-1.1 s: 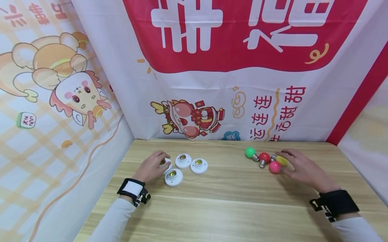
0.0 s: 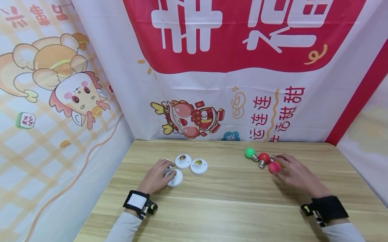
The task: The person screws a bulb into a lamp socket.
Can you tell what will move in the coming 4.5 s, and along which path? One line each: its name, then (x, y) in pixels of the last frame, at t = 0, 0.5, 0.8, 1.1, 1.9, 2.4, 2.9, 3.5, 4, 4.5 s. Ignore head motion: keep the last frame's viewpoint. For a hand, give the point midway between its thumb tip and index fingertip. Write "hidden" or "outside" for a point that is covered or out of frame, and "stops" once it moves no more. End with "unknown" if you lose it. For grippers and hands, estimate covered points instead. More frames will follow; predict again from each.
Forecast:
left hand: (173, 169) (175, 172) (176, 175) (176, 177) (176, 181) (176, 179) (175, 180) (175, 180) (177, 179) (177, 175)

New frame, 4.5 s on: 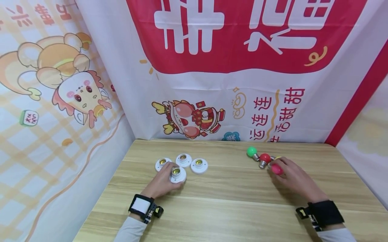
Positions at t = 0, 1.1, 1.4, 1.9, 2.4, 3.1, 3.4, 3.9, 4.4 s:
white round lamp socket: (178, 175) (183, 173) (185, 171) (189, 170) (193, 171) (199, 171) (200, 170) (203, 170) (207, 172)
pink light bulb: (276, 169) (271, 166) (271, 166) (269, 165) (269, 164) (266, 164) (264, 165) (263, 165) (261, 166)
left hand: (178, 175) (183, 172) (185, 170) (189, 170) (193, 170) (199, 170) (200, 170) (203, 170) (207, 172)
right hand: (268, 170) (265, 166) (265, 166) (264, 164) (264, 164) (260, 164) (258, 164) (256, 165) (254, 167)

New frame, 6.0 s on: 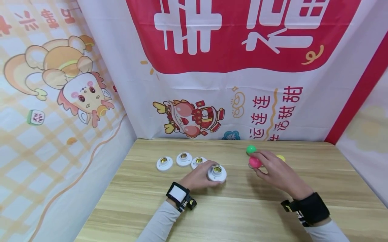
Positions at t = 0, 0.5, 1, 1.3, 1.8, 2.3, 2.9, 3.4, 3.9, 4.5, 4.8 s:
white round lamp socket: (217, 173) (220, 174) (223, 175) (224, 176) (227, 175) stops
pink light bulb: (255, 162) (253, 162) (252, 161) (250, 161) (248, 161) (245, 160) (241, 161) (237, 164) (235, 165) stops
left hand: (217, 174) (220, 175) (223, 176) (225, 176) (228, 176) (230, 176) (232, 175) (233, 173) stops
right hand: (247, 162) (247, 163) (244, 163) (243, 163) (241, 162) (238, 161) (234, 163) (231, 166) (229, 167) stops

